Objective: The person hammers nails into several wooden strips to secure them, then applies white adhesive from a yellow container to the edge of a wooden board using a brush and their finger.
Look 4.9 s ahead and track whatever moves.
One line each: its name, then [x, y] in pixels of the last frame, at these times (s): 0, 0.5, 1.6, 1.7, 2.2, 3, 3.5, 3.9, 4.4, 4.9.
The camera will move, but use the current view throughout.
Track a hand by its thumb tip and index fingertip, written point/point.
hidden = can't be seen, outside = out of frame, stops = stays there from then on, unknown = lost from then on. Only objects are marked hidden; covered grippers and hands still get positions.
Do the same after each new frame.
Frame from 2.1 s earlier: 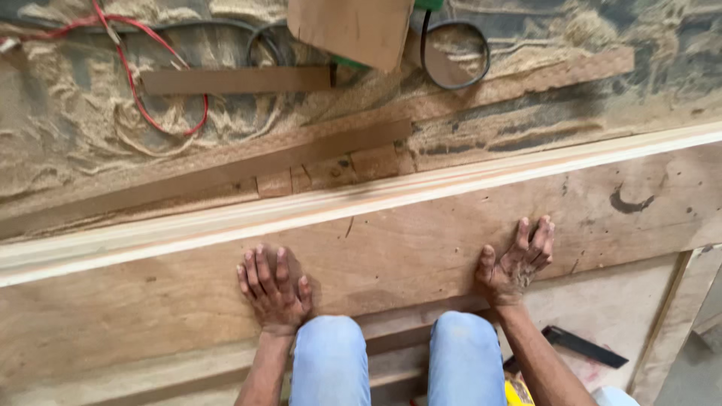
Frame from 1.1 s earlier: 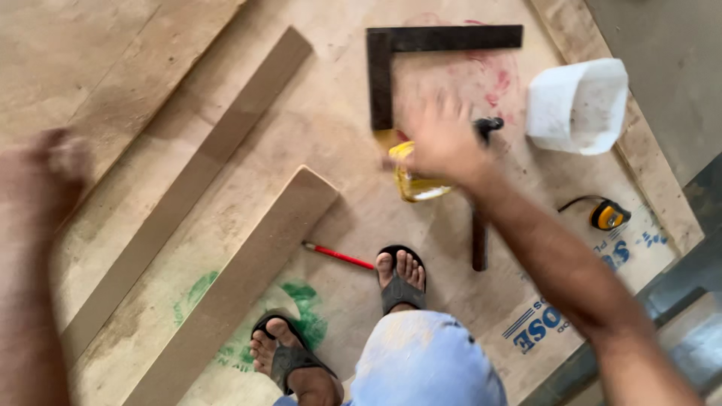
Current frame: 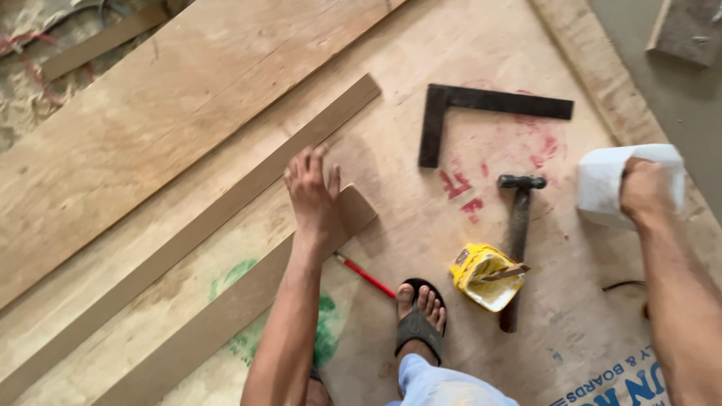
ball-peen hammer: [518, 235] [518, 235] [518, 235] [518, 235] [510, 169] [359, 60] [347, 50] [342, 51] [314, 44] [317, 32]
steel nail: hidden hidden [315, 128] [315, 128] [317, 114] [311, 59] [301, 51] stops
left hand: [335, 169]/[323, 152] [283, 166]/[266, 141] [332, 153]/[323, 156] [323, 138]/[309, 139] [320, 118]/[316, 117] [314, 65]/[309, 60] [309, 59]/[303, 55] stops
right hand: [628, 171]/[618, 164] [618, 198]/[615, 190] [489, 270]/[497, 262] [520, 241]/[541, 235] [518, 191]/[538, 165] [396, 104]/[402, 102] [389, 100]/[396, 98] [388, 102]/[394, 93] [376, 96]/[382, 76] [381, 90]/[389, 77]

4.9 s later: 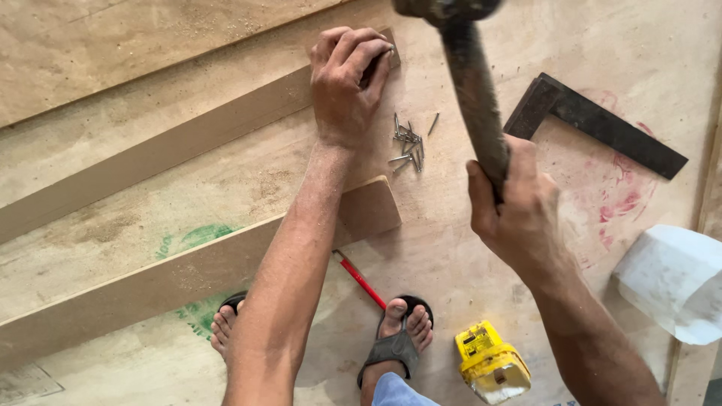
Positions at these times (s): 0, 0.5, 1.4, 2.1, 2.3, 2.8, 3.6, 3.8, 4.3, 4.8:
ball-peen hammer: [478, 101] [607, 133] [238, 40] outside outside outside outside outside outside outside
narrow wooden strip: [124, 169] [101, 165] [45, 153] stops
steel nail: [390, 51] [500, 10] hidden hidden hidden hidden hidden hidden hidden hidden
right hand: [477, 167]/[494, 155] [561, 192]/[572, 180] [318, 144]/[339, 132] outside outside outside outside outside outside outside

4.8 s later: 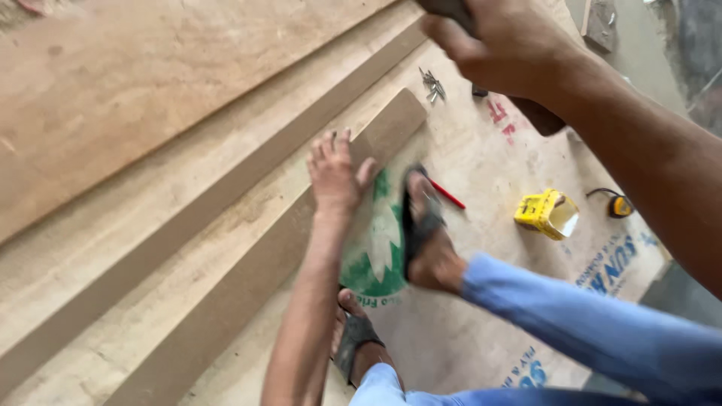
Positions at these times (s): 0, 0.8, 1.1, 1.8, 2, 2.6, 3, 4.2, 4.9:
ball-peen hammer: [485, 45] [600, 77] [562, 78] [279, 156] [240, 184] [202, 213] [181, 225] [79, 261] [263, 157]
steel nail: hidden hidden hidden [25, 261] [24, 260] [36, 264] [34, 271] [44, 275] hidden
left hand: [370, 167]/[344, 134] [495, 73]/[500, 65] [475, 91]/[477, 81] [32, 263]/[26, 261] [30, 262]/[27, 262] [44, 265]/[35, 264] [40, 273]/[31, 272] [50, 272]/[44, 273] [127, 217]/[73, 234]
right hand: [431, 32]/[446, 13] [586, 100]/[582, 103] [544, 111]/[539, 119] [299, 191]/[300, 187] [267, 219]/[269, 214] [232, 243]/[240, 234] [210, 255]/[220, 242] [132, 269]/[140, 246] [287, 191]/[294, 177]

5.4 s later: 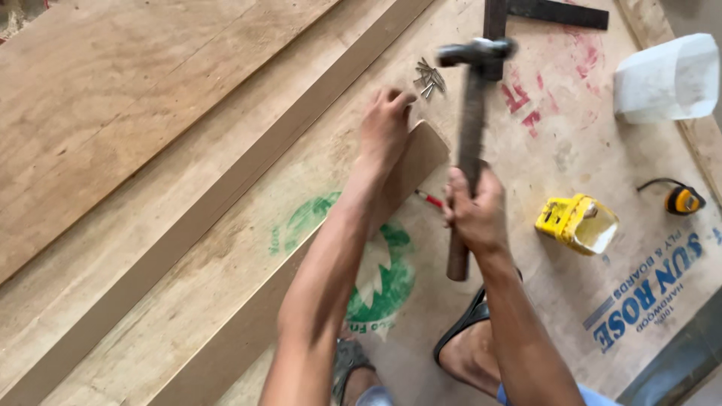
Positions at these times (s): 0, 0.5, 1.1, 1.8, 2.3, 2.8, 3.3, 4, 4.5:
ball-peen hammer: [470, 138] [482, 131] [216, 226] [116, 303] [68, 317] [64, 323] [270, 202] [461, 180] [293, 216]
steel nail: hidden hidden outside [3, 335] [6, 334] [5, 341] outside stops
left hand: [406, 108]/[409, 100] [390, 119]/[387, 108] [26, 316]/[16, 317] [32, 311]/[22, 310] [41, 309]/[28, 312] [41, 315]/[26, 320] [229, 232]/[217, 216] [365, 156]/[367, 149] [165, 244]/[162, 238]
right hand: [447, 168]/[449, 173] [459, 164]/[461, 168] [234, 262]/[239, 258] [144, 333]/[156, 320] [115, 340]/[121, 314] [116, 334]/[128, 313] [278, 247]/[283, 241] [441, 208]/[438, 209] [293, 250]/[297, 248]

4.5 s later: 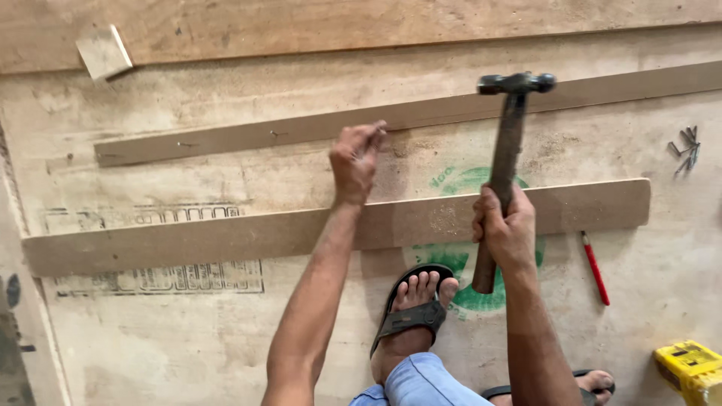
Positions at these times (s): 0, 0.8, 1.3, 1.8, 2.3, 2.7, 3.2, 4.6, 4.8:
ball-peen hammer: [504, 164] [448, 154] [395, 145] [506, 159] [706, 230] [627, 217] [543, 201] [514, 185] [512, 172]
steel nail: [381, 126] [352, 108] [352, 111] [360, 116] [369, 121] stops
left hand: [384, 131]/[384, 126] [357, 113]/[352, 106] [358, 115]/[351, 109] [377, 133]/[354, 109] [657, 145]/[674, 129] [532, 161]/[545, 149] [459, 114]/[456, 109] stops
right hand: [486, 191]/[485, 192] [435, 187]/[438, 188] [408, 181]/[419, 171] [494, 193]/[500, 194] [658, 242]/[649, 242] [598, 231]/[590, 232] [520, 223]/[518, 229] [496, 214]/[500, 213] [500, 208]/[511, 200]

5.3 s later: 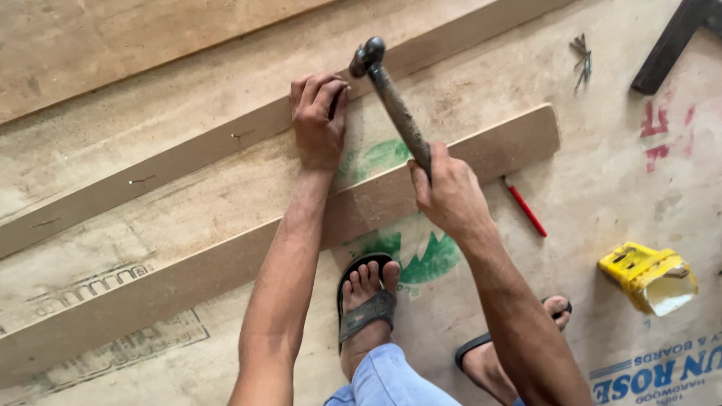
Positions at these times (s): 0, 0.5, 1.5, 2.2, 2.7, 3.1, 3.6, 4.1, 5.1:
ball-peen hammer: [400, 118] [570, 139] [545, 138] [525, 133] [493, 87] [498, 78] [617, 119] [596, 104] [578, 43]
steel nail: hidden hidden [436, 34] [435, 32] [430, 37] [429, 29] [413, 45] stops
left hand: [347, 87]/[342, 80] [514, 79]/[523, 61] [435, 37]/[433, 31] [437, 36]/[435, 30] [434, 36]/[431, 29] [437, 31]/[435, 19] [525, 59]/[534, 46] outside outside
right hand: [415, 165]/[425, 154] [538, 166]/[534, 169] [519, 164]/[514, 165] [500, 163]/[498, 163] [485, 133]/[500, 120] [495, 127]/[509, 120] [580, 141]/[575, 148] [564, 127]/[556, 134] [557, 86]/[570, 83]

